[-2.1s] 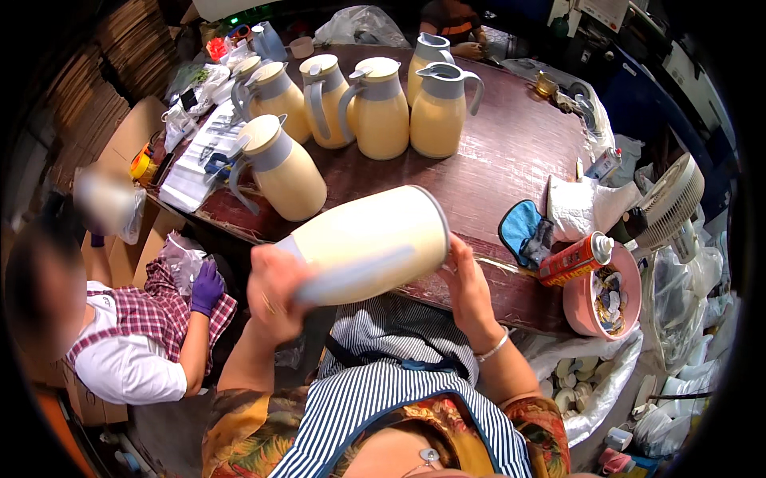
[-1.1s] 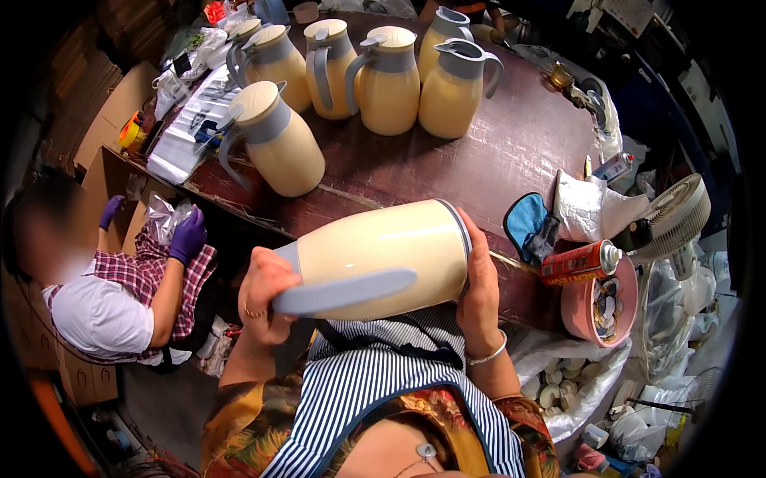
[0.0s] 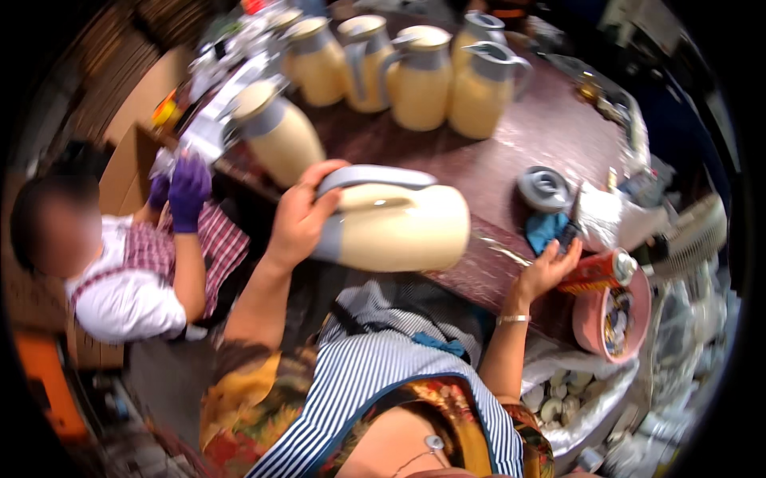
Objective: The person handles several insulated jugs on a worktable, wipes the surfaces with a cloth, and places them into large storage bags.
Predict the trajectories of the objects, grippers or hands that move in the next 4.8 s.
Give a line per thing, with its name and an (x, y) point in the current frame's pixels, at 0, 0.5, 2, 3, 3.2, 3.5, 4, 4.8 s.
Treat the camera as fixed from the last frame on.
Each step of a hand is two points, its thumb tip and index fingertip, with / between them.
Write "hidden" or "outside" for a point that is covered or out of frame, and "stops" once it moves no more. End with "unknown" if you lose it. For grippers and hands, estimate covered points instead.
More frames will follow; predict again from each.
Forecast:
cream jug body: (395, 227) (433, 268) (377, 204) (391, 215) (407, 219) (392, 227) (381, 227) (389, 234)
grey jug collar with spout and handle: (328, 225) (443, 231) (411, 132) (441, 142) (468, 145) (441, 151) (415, 145) (447, 162)
left hand: (337, 192)/(341, 172) (390, 256)/(387, 158) (349, 243)/(356, 216) (378, 274)/(385, 245) (359, 268)/(373, 237) (353, 269)/(377, 241) (371, 279)/(381, 247) (385, 310)/(397, 279)
right hand: (548, 237)/(560, 230) (499, 253)/(504, 265) (470, 236)/(478, 216) (467, 247)/(468, 240) (504, 207)/(481, 205) (499, 210)/(477, 226) (445, 264)/(460, 242) (375, 300)/(389, 266)

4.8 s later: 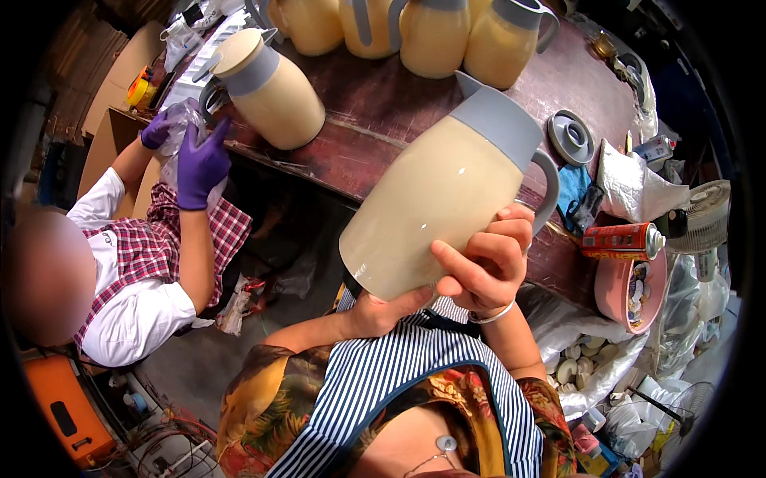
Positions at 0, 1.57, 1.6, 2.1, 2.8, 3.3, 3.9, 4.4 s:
cream jug body: (431, 206) (423, 213) (421, 213) (408, 213) (381, 157) (410, 126) (458, 181) (513, 446)
grey jug collar with spout and handle: (500, 122) (491, 126) (490, 125) (483, 119) (443, 103) (491, 114) (543, 276) outside
round grey jug base: (571, 136) (571, 136) (571, 136) (571, 136) (571, 141) (594, 64) stops
left hand: (425, 291)/(435, 254) (435, 293)/(445, 269) (435, 294)/(445, 269) (426, 286)/(434, 272) (359, 202)/(357, 166) (372, 164)/(382, 139) (387, 180)/(420, 174) (565, 277)/(542, 284)
right hand: (427, 292)/(439, 249) (444, 245)/(469, 220) (444, 245)/(470, 220) (446, 240)/(465, 227) (563, 153)/(564, 153) (569, 87)/(570, 85) (501, 315)/(492, 306) outside

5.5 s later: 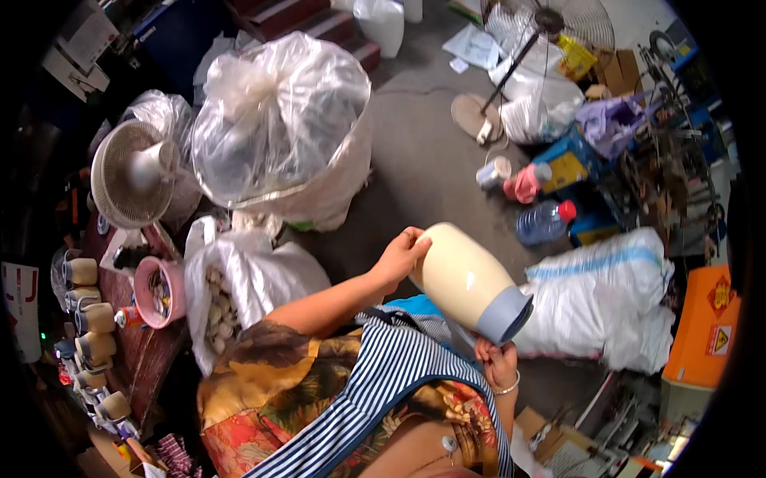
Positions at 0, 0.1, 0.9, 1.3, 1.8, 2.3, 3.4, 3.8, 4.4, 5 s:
cream jug body: (458, 272) (477, 237) (435, 86) (410, 48) (304, 29) (272, 59) (279, 45) outside (272, 43) (288, 30)
grey jug collar with spout and handle: (505, 315) (518, 266) (445, 83) (406, 46) (322, 30) (289, 47) (301, 35) (239, 6) (294, 28) outside
left hand: (428, 240)/(428, 239) (431, 205)/(430, 199) (382, 218)/(386, 221) (400, 150)/(401, 151) (380, 94)/(381, 96) (408, 69)/(410, 71) (394, 59)/(394, 59) (393, 61)/(395, 62) (361, 51)/(357, 60) (280, 48)/(280, 45)
right hand: (490, 345)/(484, 337) (509, 293)/(504, 291) (457, 90)/(460, 94) (415, 46)/(419, 45) (327, 20)/(322, 21) (294, 41)/(288, 43) (292, 26)/(291, 25) (269, 25)/(266, 24) (294, 17)/(290, 17) outside

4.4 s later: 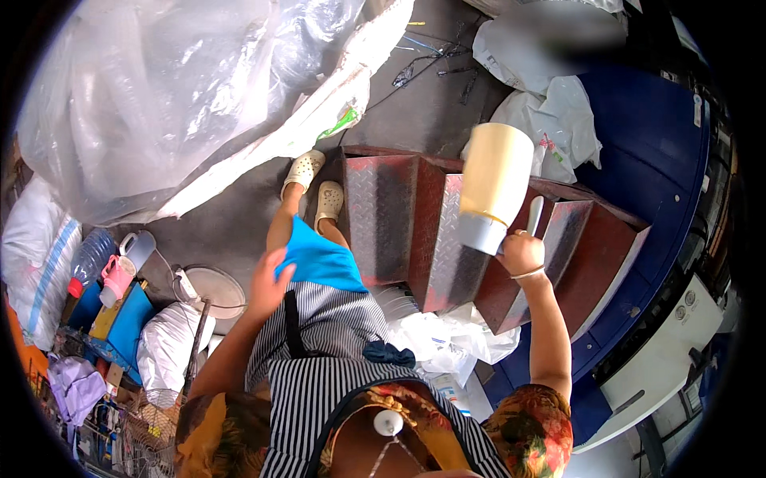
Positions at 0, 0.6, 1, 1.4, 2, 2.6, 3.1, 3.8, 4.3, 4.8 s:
cream jug body: (497, 173) (417, 172) (443, 147) (467, 87) outside outside outside outside (543, 6) (564, 9)
grey jug collar with spout and handle: (482, 233) (649, 383) (625, 293) (664, 173) (698, 110) hidden hidden hidden hidden hidden
left hand: (292, 269)/(284, 248) (387, 120)/(415, 138) (482, 84)/(486, 75) (619, 63)/(608, 19) outside outside unknown
right hand: (499, 256)/(507, 252) (615, 375)/(587, 384) (568, 296)/(572, 254) (636, 165)/(625, 143) (698, 129)/(688, 122) unknown

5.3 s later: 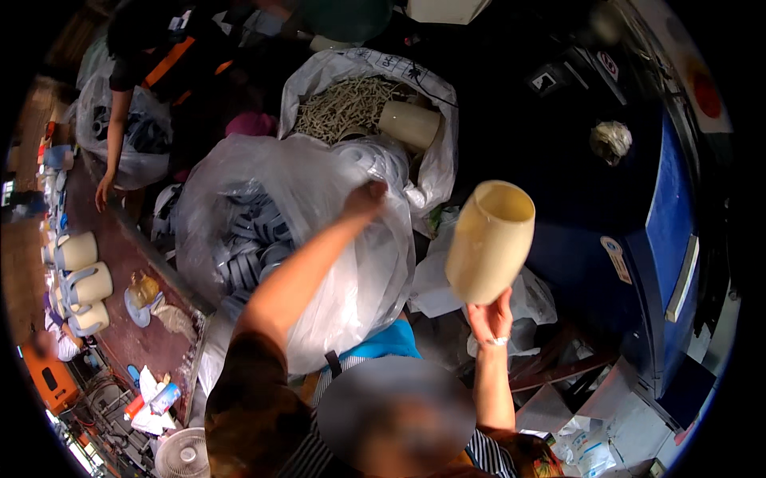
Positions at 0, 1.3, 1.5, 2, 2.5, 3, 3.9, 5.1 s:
cream jug body: (491, 241) (438, 199) (438, 189) (423, 127) hidden hidden hidden hidden
left hand: (385, 192)/(383, 189) (393, 142)/(401, 143) (388, 146)/(388, 139) (352, 358)/(354, 352) (367, 424)/(367, 419) (455, 450)/(455, 445) (495, 451)/(494, 447) outside
right hand: (509, 290)/(495, 270) (445, 235)/(445, 229) (440, 205)/(441, 203) (438, 188)/(441, 186) (426, 293)/(429, 292) (306, 429)/(304, 424) (344, 470)/(338, 474) outside/(298, 477)

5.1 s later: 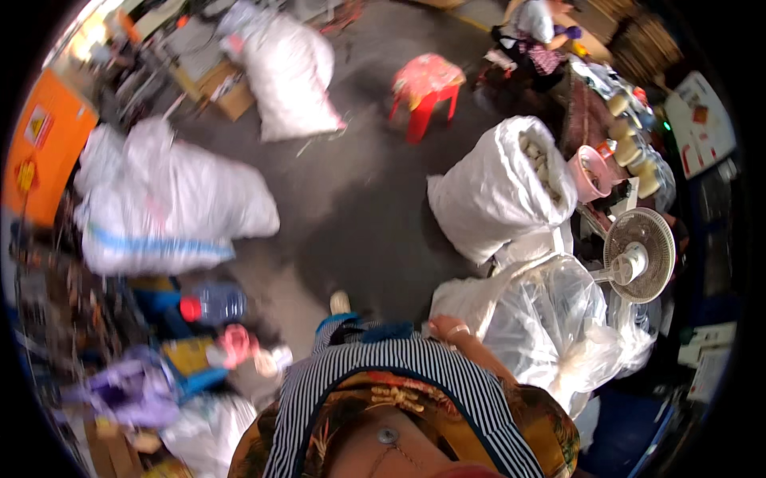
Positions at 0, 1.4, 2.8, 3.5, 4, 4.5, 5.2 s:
cream jug with lid: hidden (625, 136) (625, 136) (622, 128) (610, 107) stops
cream jug without lid: (629, 149) (629, 149) (629, 149) (629, 149) (617, 133) (605, 121) (601, 120)
left hand: (296, 386)/(294, 390) (434, 85)/(434, 88) (513, 105)/(510, 104) (618, 118)/(616, 117) (599, 108)/(605, 109) (596, 113)/(596, 118) (558, 100)/(558, 98)
right hand: (430, 325)/(432, 322) (512, 132)/(514, 135) (562, 112)/(569, 118) (596, 132)/(603, 133) (618, 132)/(618, 140) (616, 119)/(613, 127) (594, 147)/(597, 150)

